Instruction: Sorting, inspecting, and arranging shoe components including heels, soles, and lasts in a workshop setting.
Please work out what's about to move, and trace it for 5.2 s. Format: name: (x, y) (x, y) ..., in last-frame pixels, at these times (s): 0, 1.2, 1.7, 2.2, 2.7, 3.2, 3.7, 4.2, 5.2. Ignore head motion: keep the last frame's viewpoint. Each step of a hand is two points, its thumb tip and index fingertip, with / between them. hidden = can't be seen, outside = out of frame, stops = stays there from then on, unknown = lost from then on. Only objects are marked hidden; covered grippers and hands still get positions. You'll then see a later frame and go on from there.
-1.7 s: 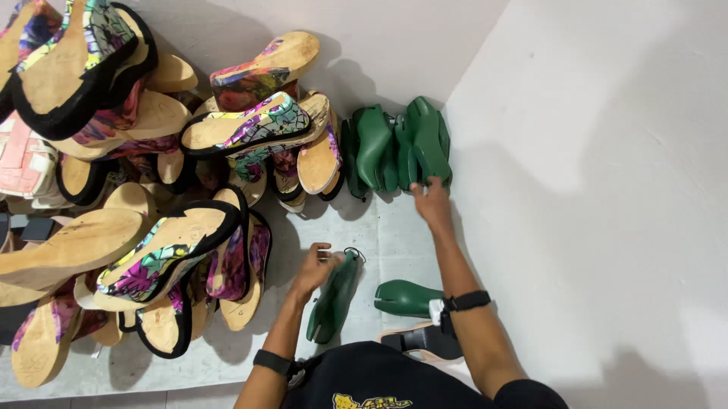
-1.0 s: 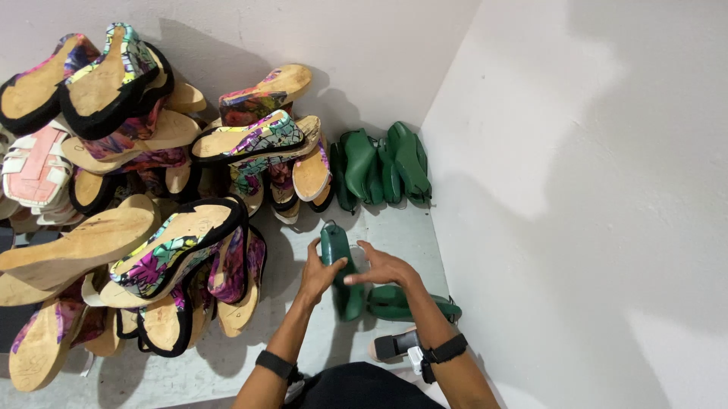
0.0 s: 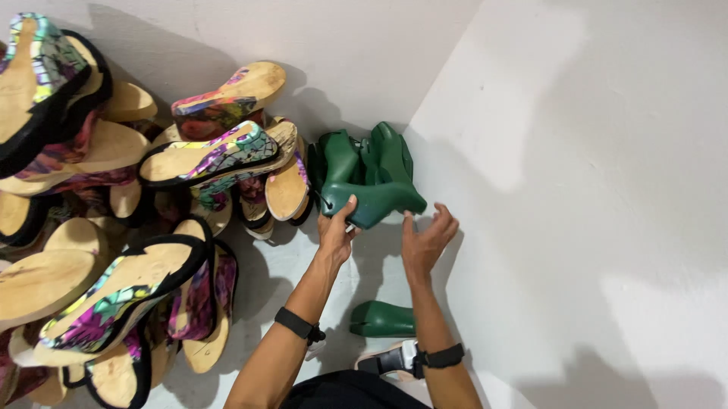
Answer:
dark green plastic shoe last: (372, 201) (372, 128) (368, 121) (363, 125) stops
green plastic shoe last: (389, 320) (389, 320) (389, 320) (389, 320) (389, 320) (388, 318) (384, 296) (391, 203) (377, 135)
left hand: (355, 201)/(343, 195) (355, 116)/(326, 123) (351, 106)/(317, 118) (351, 114)/(316, 128) (381, 236)/(374, 234) (364, 320)/(353, 303) (356, 300)/(348, 287) (360, 217)/(353, 200) (340, 133)/(335, 124)
right hand: (407, 214)/(438, 203) (384, 125)/(382, 131) (372, 118)/(405, 137) (373, 132)/(388, 135) (379, 242)/(380, 228) (383, 309)/(386, 289) (410, 288)/(432, 281) (409, 209)/(438, 198) (386, 142)/(420, 140)

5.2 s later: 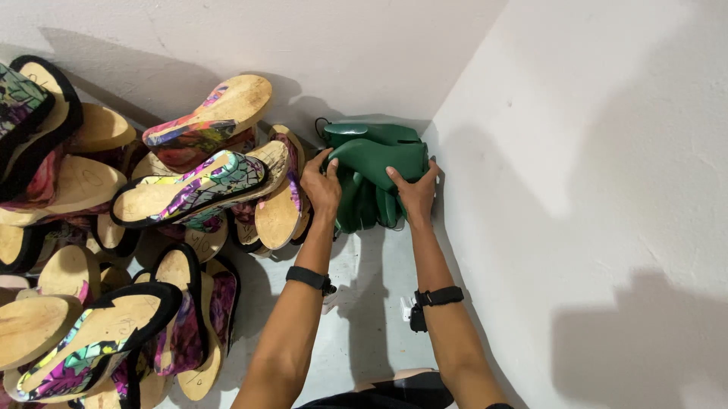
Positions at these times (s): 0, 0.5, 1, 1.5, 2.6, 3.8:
pink block-heel sandal with black sole: (407, 381) (407, 381) (407, 381) (407, 381) (345, 390) outside
left hand: (334, 160)/(329, 149) (342, 166)/(319, 145) (365, 202)/(323, 174) (382, 361)/(375, 342) outside/(299, 399) outside
right hand: (388, 171)/(429, 163) (392, 174)/(433, 163) (392, 205)/(428, 186) (409, 348)/(423, 328) outside outside

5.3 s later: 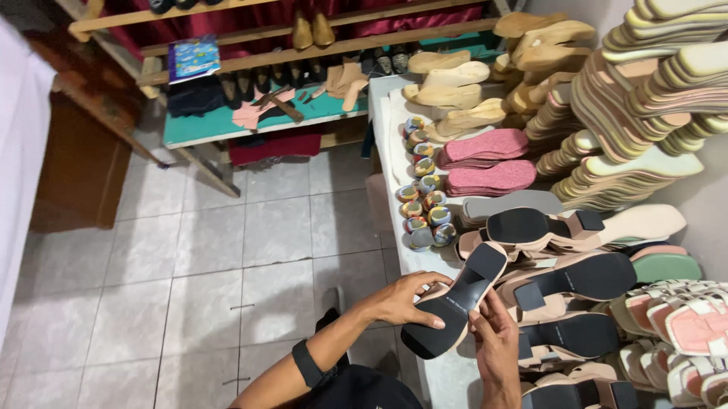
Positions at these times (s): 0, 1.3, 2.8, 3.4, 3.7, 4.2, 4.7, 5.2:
pink block-heel sandal with black sole: (457, 301) (465, 226) (566, 325) (588, 379) (583, 365) (580, 361) (591, 361) (588, 363)
left hand: (441, 327)/(451, 284) (433, 231)/(462, 210) (523, 343)/(554, 315) (517, 374)/(518, 365) (517, 360)/(518, 362) (515, 359)/(516, 359) (514, 361)/(511, 364) (508, 361)/(508, 362)
right hand: (470, 314)/(482, 284) (457, 261)/(481, 254) (505, 357)/(555, 364) (541, 396)/(563, 398) (543, 380)/(558, 376) (544, 376)/(566, 387) (543, 369)/(591, 389) (532, 365)/(580, 384)

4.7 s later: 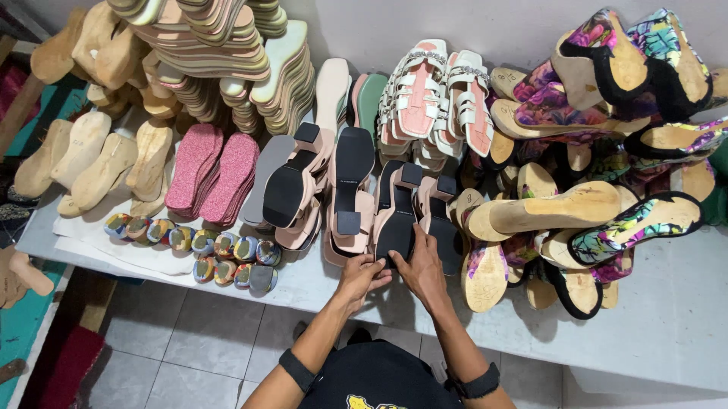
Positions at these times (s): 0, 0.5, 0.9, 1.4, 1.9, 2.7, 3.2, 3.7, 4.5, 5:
pink block-heel sandal with black sole: (398, 214) (400, 214) (405, 221) (408, 222) (364, 247) hidden hidden hidden hidden hidden
left hand: (382, 260)/(385, 261) (382, 262)/(383, 261) (383, 259)/(383, 259) (391, 266)/(388, 258) (319, 300)/(320, 300) outside outside outside outside outside
right hand: (391, 251)/(417, 222) (387, 255)/(413, 225) (387, 256)/(414, 227) (389, 261)/(418, 228) (326, 291)/(331, 253) outside/(62, 369) outside outside outside outside

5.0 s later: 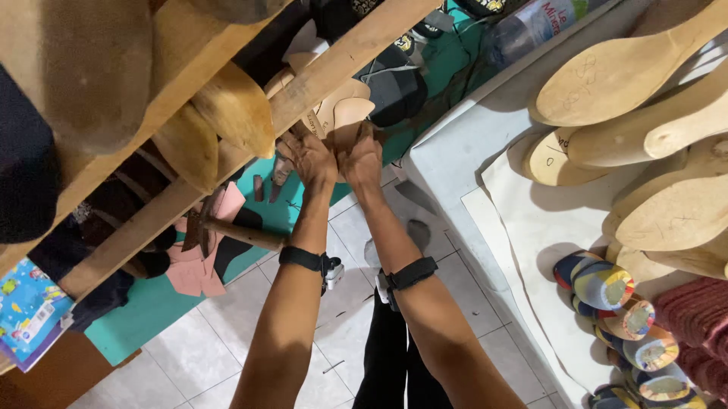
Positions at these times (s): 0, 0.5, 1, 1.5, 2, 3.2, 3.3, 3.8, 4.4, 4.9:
bunch of tan insole pieces: (336, 117) (324, 110) (313, 128) (313, 163) (312, 180) (297, 188) (296, 190) (306, 201) (304, 223) (339, 264)
left hand: (332, 140)/(287, 113) (320, 121)/(291, 108) (330, 142)/(300, 127) (334, 181)/(305, 160) (332, 195)/(309, 183) (312, 202)/(289, 195) (313, 198)/(289, 189) (331, 211)/(305, 198) (330, 235)/(300, 226) (371, 307)/(350, 279)
right hand: (345, 147)/(362, 118) (323, 121)/(343, 108) (338, 150)/(349, 122) (347, 169)/(348, 153) (365, 160)/(367, 134) (340, 175)/(343, 173) (333, 185)/(337, 180) (340, 183)/(344, 179) (360, 158)/(407, 120) (378, 295)/(378, 278)

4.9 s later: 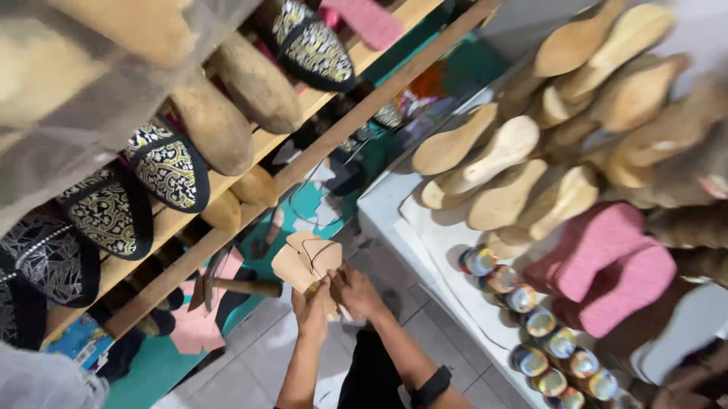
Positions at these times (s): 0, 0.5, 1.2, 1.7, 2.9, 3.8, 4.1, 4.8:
bunch of tan insole pieces: (309, 264) (437, 316) outside outside outside outside outside outside
left hand: (327, 282)/(311, 265) (430, 338)/(427, 323) outside outside outside outside outside outside
right hand: (332, 273)/(334, 264) (448, 347)/(455, 324) outside outside outside outside outside outside

